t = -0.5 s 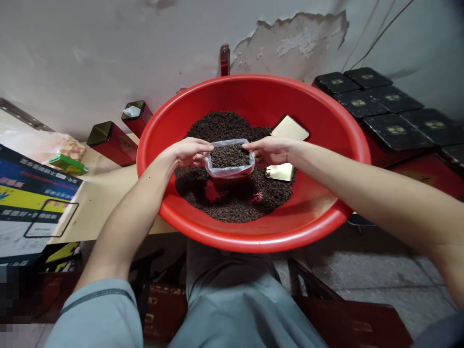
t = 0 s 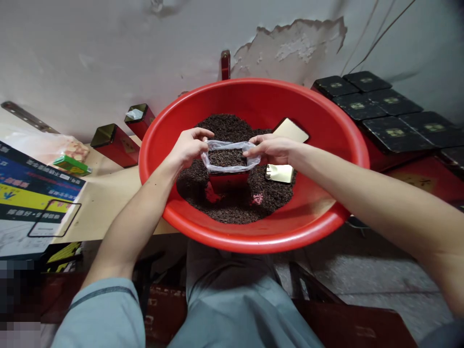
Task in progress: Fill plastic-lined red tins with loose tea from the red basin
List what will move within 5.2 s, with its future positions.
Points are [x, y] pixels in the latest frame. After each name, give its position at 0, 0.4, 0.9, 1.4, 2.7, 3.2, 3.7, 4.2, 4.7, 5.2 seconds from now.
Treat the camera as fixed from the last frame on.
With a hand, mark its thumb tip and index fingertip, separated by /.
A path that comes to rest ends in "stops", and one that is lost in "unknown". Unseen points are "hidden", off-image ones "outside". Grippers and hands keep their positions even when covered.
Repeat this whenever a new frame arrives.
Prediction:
red tea tin: [228, 178] [228, 178] [228, 178] [228, 178] [228, 178] [228, 178] [223, 181] [223, 178] [218, 185] [221, 186]
clear plastic liner bag: [229, 157] [228, 153] [228, 151] [228, 149] [220, 166] [227, 164] [222, 169] [221, 168] [216, 177] [220, 176]
left hand: [208, 151]/[214, 137] [200, 144]/[204, 132] [202, 148]/[202, 131] [201, 136]/[197, 119] [220, 154]/[218, 145] [218, 184]/[217, 142] [210, 173]/[209, 137] [201, 143]/[200, 134] [206, 150]/[206, 144] [206, 152]/[209, 147]
right hand: [237, 155]/[249, 146] [247, 135]/[253, 126] [246, 142]/[246, 133] [263, 117]/[261, 102] [212, 158]/[202, 144] [201, 156]/[211, 162] [193, 153]/[220, 157] [198, 151]/[226, 153] [196, 157]/[225, 158] [197, 152]/[225, 156]

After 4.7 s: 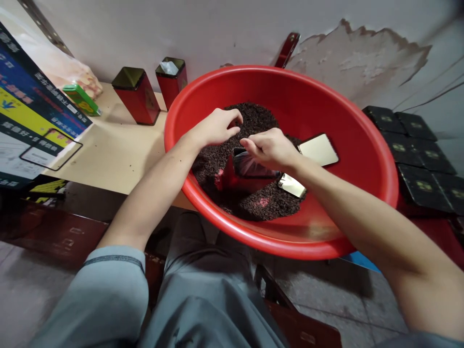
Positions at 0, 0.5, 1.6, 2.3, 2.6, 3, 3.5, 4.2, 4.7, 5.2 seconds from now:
red tea tin: [247, 173] [249, 174] [257, 181] [251, 177] [252, 177] [250, 180] [249, 177] [262, 173] [269, 174] [271, 176]
clear plastic liner bag: [254, 163] [255, 164] [271, 164] [265, 166] [276, 166] [271, 169] [264, 169] [280, 172] stops
black tin lid with gold inside: [292, 185] [292, 185] [292, 185] [292, 185] [292, 185] [292, 185] [292, 185] [292, 185] [293, 185] [294, 158]
right hand: [247, 134]/[266, 147] [246, 129]/[264, 145] [249, 146]/[271, 131] [274, 168]/[275, 173] [275, 144]/[281, 155] [260, 162]/[280, 163] [277, 171]/[280, 179] [319, 155]/[309, 151] [294, 177]/[289, 163] [307, 157]/[296, 152]

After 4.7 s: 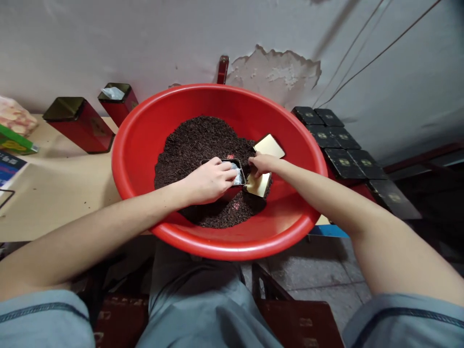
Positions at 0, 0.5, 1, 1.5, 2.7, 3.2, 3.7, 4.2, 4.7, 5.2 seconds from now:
red tea tin: [227, 183] [228, 184] [229, 183] [227, 184] [207, 191] [210, 190] [213, 187] [218, 185] [221, 184] [222, 186]
black tin lid with gold inside: [258, 184] [253, 161] [248, 168] [250, 137] [208, 180] [209, 180] [211, 173] [220, 173] stops
left hand: [230, 185]/[227, 187] [230, 186]/[226, 186] [229, 186]/[225, 185] [227, 184]/[228, 184] [212, 181]/[208, 161] [208, 186]/[206, 168] unknown
right hand: [257, 176]/[251, 165] [261, 157]/[252, 154] [240, 181]/[243, 164] [241, 154]/[243, 136] [214, 198]/[204, 162] [208, 190]/[205, 159] [214, 167]/[210, 148] [218, 168]/[219, 159] [221, 154]/[252, 156] [220, 163]/[242, 161]

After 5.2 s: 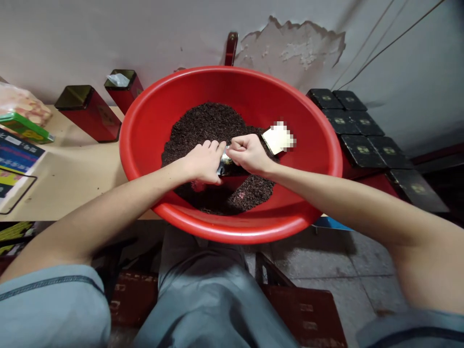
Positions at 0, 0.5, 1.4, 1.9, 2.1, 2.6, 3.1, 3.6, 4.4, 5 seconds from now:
red tea tin: [227, 174] [226, 175] [226, 175] [226, 175] [225, 171] outside [397, 219] [363, 198] hidden hidden
black tin lid with gold inside: [226, 160] [228, 162] [228, 162] [228, 162] [226, 160] outside [446, 208] [392, 189] hidden hidden
red tea tin: [125, 90] [125, 90] [125, 90] [125, 90] [125, 90] [125, 90] [125, 90] [125, 90] [125, 90] [128, 104]
red tea tin: [88, 113] [88, 113] [88, 113] [88, 113] [88, 113] [88, 113] [88, 113] [88, 113] [88, 113] [95, 120]
left hand: [220, 182]/[225, 144] [197, 90]/[195, 125] [235, 116]/[218, 151] [246, 146]/[230, 142] [216, 183]/[220, 140] [316, 136]/outside [386, 193]/[452, 180] [359, 182]/[390, 169] [327, 142]/[371, 112] [99, 122]/[92, 111]
right hand: [225, 149]/[248, 147] [227, 149]/[248, 146] [228, 148]/[249, 148] [226, 159]/[231, 142] [230, 184]/[220, 142] [373, 165]/outside [388, 212]/[451, 183] [352, 190]/[412, 194] [349, 158]/[412, 108] [116, 106]/[115, 96]

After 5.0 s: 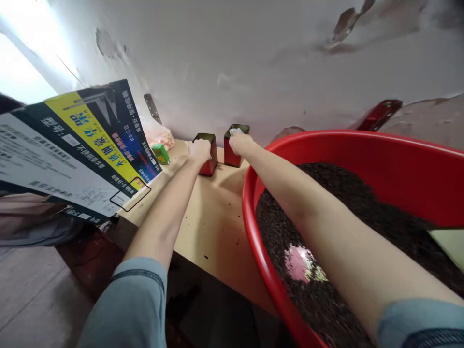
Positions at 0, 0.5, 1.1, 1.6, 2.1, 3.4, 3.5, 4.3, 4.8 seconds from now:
red tea tin: [235, 147] [231, 163] [218, 214] [407, 233] [391, 230] [386, 249] [393, 249] [388, 261] [388, 261]
clear plastic liner bag: [235, 132] [230, 147] [215, 191] [389, 212] [389, 214] [395, 212] [401, 219] [413, 228] [436, 239]
red tea tin: [205, 155] [200, 177] [189, 211] [184, 199] stops
left hand: [209, 158]/[207, 148] [202, 179]/[203, 175] [188, 222]/[193, 209] [348, 209]/[360, 196] [375, 202]/[374, 202] [373, 195]/[372, 190] [381, 202]/[381, 197] [373, 208]/[409, 190] [410, 201]/[424, 213]

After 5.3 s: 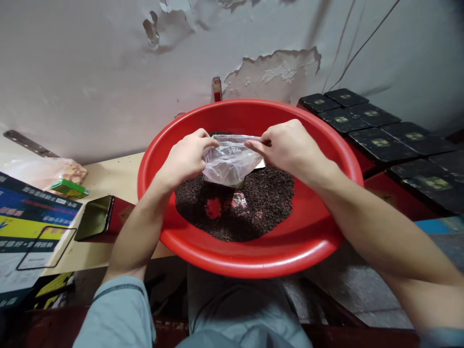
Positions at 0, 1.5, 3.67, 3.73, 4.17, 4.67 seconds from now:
red tea tin: [226, 183] [226, 183] [223, 192] [224, 189] [232, 189] [242, 163]
clear plastic liner bag: [231, 159] [240, 174] [223, 184] [224, 181] [231, 185] [241, 163]
left hand: [204, 155]/[218, 147] [208, 164]/[224, 146] [215, 181]/[215, 164] [214, 178]/[213, 164] [225, 176]/[224, 170] [223, 149]/[228, 150]
right hand: [246, 146]/[251, 151] [218, 172]/[218, 169] [231, 181]/[226, 171] [233, 180]/[226, 172] [244, 168]/[235, 170] [261, 150]/[249, 154]

